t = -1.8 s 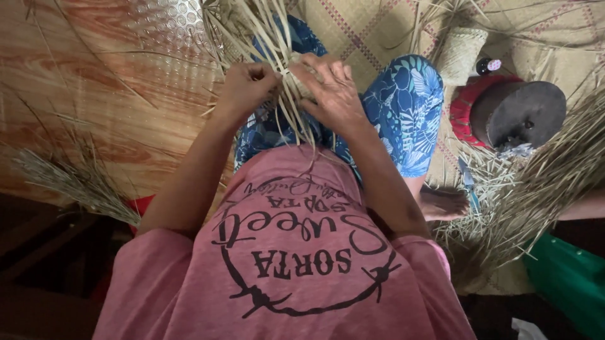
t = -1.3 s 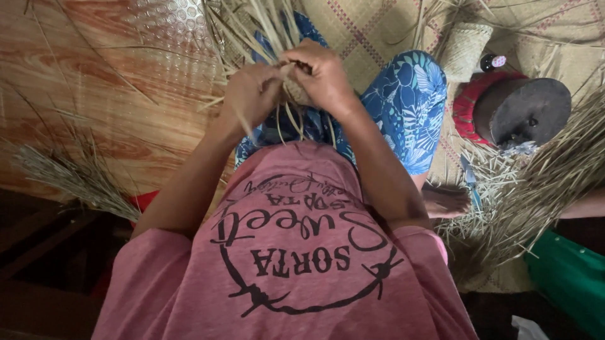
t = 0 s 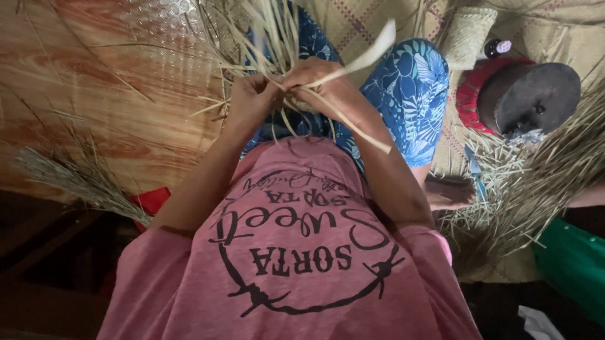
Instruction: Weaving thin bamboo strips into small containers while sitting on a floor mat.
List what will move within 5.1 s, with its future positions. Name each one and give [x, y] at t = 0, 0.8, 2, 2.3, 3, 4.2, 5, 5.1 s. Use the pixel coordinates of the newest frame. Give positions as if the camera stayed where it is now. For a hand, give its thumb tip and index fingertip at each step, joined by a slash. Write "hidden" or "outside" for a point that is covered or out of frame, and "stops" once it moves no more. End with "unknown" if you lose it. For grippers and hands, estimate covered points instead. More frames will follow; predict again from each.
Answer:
partly woven bamboo container with loose strips: [295, 93] [298, 94] [304, 94] [300, 90] [309, 74] [301, 75] [288, 80] [288, 80]
left hand: [280, 82]/[282, 95] [281, 84]/[284, 80] [295, 96]/[297, 93] [282, 81]/[288, 102] [298, 81]/[294, 88] [272, 62]/[272, 64] [275, 80]/[269, 69] [279, 75]/[273, 76]
right hand: [290, 92]/[285, 87] [294, 84]/[293, 85] [290, 65]/[284, 58] [292, 65]/[291, 57] [300, 110]/[299, 107] [254, 99]/[258, 91] [306, 89]/[291, 69] [308, 90]/[288, 70]

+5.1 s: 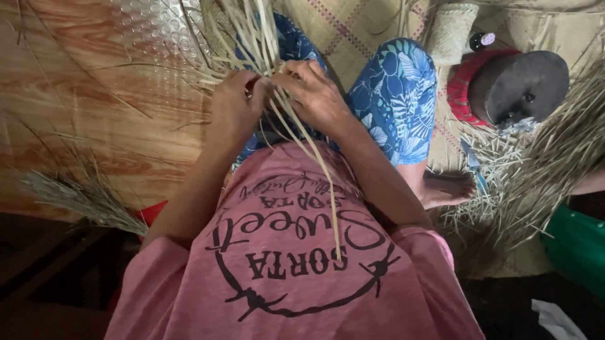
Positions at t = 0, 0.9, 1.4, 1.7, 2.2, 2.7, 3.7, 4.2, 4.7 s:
partly woven bamboo container with loose strips: [274, 87] [278, 98] [277, 99] [279, 100] [289, 103] [285, 97] [293, 103] [290, 104] [288, 97]
left hand: [264, 83]/[259, 85] [261, 95]/[267, 94] [263, 99]/[268, 101] [269, 97]/[273, 98] [273, 97]/[273, 91] [269, 100]/[272, 107] [279, 94]/[278, 94] [273, 98]/[277, 105] [271, 94]/[270, 107]
right hand: [294, 95]/[273, 78] [267, 87]/[266, 82] [268, 103]/[267, 99] [269, 94]/[269, 89] [274, 91]/[275, 82] [272, 99]/[268, 100] [278, 80]/[276, 77] [288, 98]/[285, 91] [273, 127]/[274, 122]

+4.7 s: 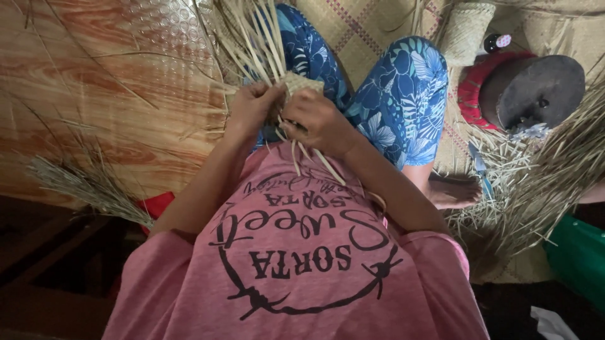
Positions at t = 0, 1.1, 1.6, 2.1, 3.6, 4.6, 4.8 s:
partly woven bamboo container with loose strips: [297, 91] [279, 94] [290, 92] [290, 101] [301, 101] stops
left hand: [279, 87]/[278, 100] [262, 89]/[251, 67] [268, 81]/[263, 75] [272, 97]/[275, 101] [277, 94]/[280, 93] [281, 94]/[284, 103] [282, 96]/[285, 105]
right hand: [281, 121]/[282, 116] [280, 84]/[270, 75] [302, 112]/[287, 76] [282, 89]/[281, 87] [280, 73]/[278, 68] [291, 91]/[284, 89] [272, 68]/[268, 66]

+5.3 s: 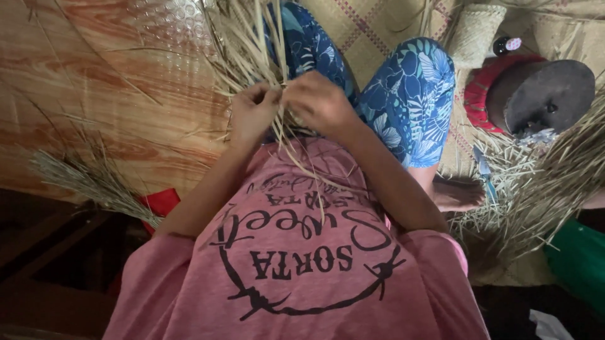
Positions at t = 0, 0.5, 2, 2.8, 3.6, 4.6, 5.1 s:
partly woven bamboo container with loose strips: [295, 104] [300, 68] [295, 68] [290, 70] [286, 71] [288, 80] [290, 80]
left hand: [280, 94]/[281, 101] [278, 84]/[279, 70] [272, 55]/[281, 72] [219, 111]/[221, 91] [272, 75]/[275, 79] [269, 74]/[274, 71] [271, 80]/[280, 83]
right hand: [282, 99]/[281, 94] [301, 102]/[291, 92] [309, 38]/outside [303, 50]/[299, 36] [299, 71]/[289, 51] [282, 68]/[270, 57] [285, 85]/[276, 85]

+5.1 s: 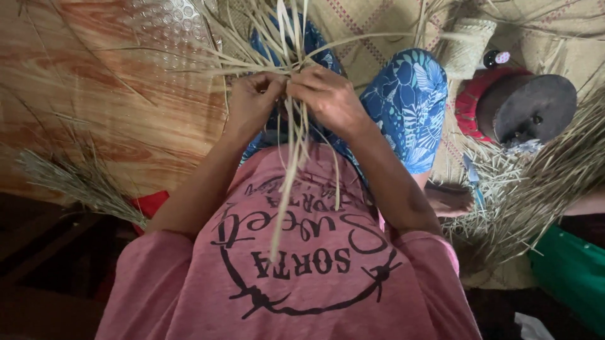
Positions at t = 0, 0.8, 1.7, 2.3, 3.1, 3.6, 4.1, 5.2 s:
left hand: [278, 82]/[286, 86] [288, 92]/[295, 88] [288, 80]/[291, 74] [292, 81]/[296, 78] [291, 81]/[292, 85] [296, 90]/[298, 83] [300, 88]/[300, 93] [296, 79]/[300, 83]
right hand: [293, 87]/[283, 87] [295, 94]/[292, 85] [293, 67]/[290, 59] [297, 74]/[297, 72] [299, 52]/[296, 52] [290, 59]/[292, 57] [286, 41]/[283, 36] [294, 51]/[292, 44]

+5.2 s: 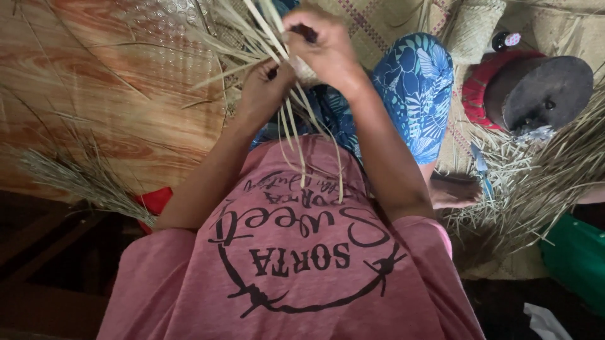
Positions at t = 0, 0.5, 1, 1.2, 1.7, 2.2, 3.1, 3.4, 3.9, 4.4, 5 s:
partly woven bamboo container with loose strips: [301, 68] [305, 59] [293, 46] [290, 47] [301, 65] [284, 73] [287, 68] [281, 72] [276, 79] [286, 90] [283, 95]
left hand: [291, 71]/[295, 75] [281, 44]/[280, 66] [273, 17]/[285, 29] [270, 25]/[274, 35] [287, 77]/[291, 82] [276, 80]/[278, 74] [265, 108]/[256, 103] [253, 72]/[246, 73] [261, 83]/[263, 91] [263, 86]/[269, 85] [266, 84]/[271, 88]
right hand: [286, 42]/[284, 35] [305, 23]/[298, 19] [293, 9]/[299, 25] [295, 30]/[283, 31] [313, 91]/[301, 87] [286, 73]/[277, 61] [300, 84]/[288, 60] [298, 87]/[288, 62] [276, 71]/[259, 76] [268, 73]/[267, 66] [273, 86]/[267, 86]

